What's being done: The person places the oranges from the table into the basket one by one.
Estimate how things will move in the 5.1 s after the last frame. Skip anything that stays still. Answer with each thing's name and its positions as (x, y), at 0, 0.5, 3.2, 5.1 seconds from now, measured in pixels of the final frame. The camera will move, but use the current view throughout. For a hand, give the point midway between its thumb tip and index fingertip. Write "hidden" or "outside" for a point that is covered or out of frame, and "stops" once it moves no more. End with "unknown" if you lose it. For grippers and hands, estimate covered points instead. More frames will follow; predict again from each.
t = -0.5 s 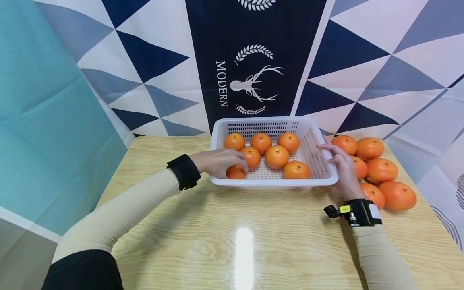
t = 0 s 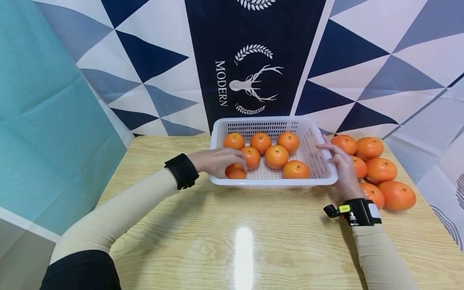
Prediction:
left hand: (248, 178) (247, 157) (209, 130) (225, 152)

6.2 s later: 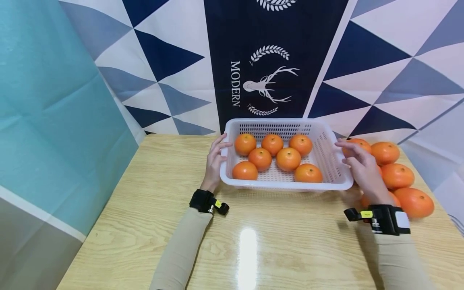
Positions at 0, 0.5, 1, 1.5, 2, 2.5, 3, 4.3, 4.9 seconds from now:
orange: (383, 202) (383, 202) (383, 202) (379, 203) (377, 202) (377, 203) (377, 190) (365, 146) (324, 144)
right hand: (350, 148) (374, 146) (377, 182) (370, 194) (370, 199) (370, 194) (373, 190) (364, 148) (321, 148)

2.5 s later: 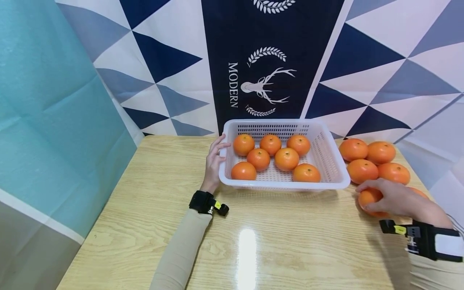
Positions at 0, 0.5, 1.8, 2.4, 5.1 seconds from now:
orange: (374, 201) (374, 189) (362, 145) (321, 144) hidden
right hand: (367, 193) (370, 189) (360, 147) (319, 148) unknown

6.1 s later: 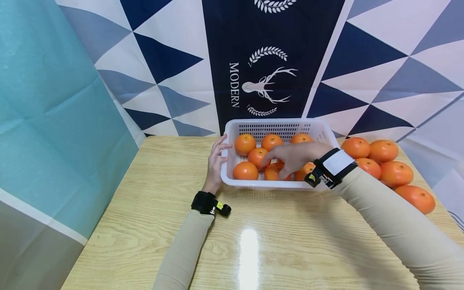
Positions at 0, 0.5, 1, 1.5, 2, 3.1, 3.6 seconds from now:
right hand: (278, 172) (283, 165) (304, 159) (322, 155) (340, 150) (357, 137) (357, 146)

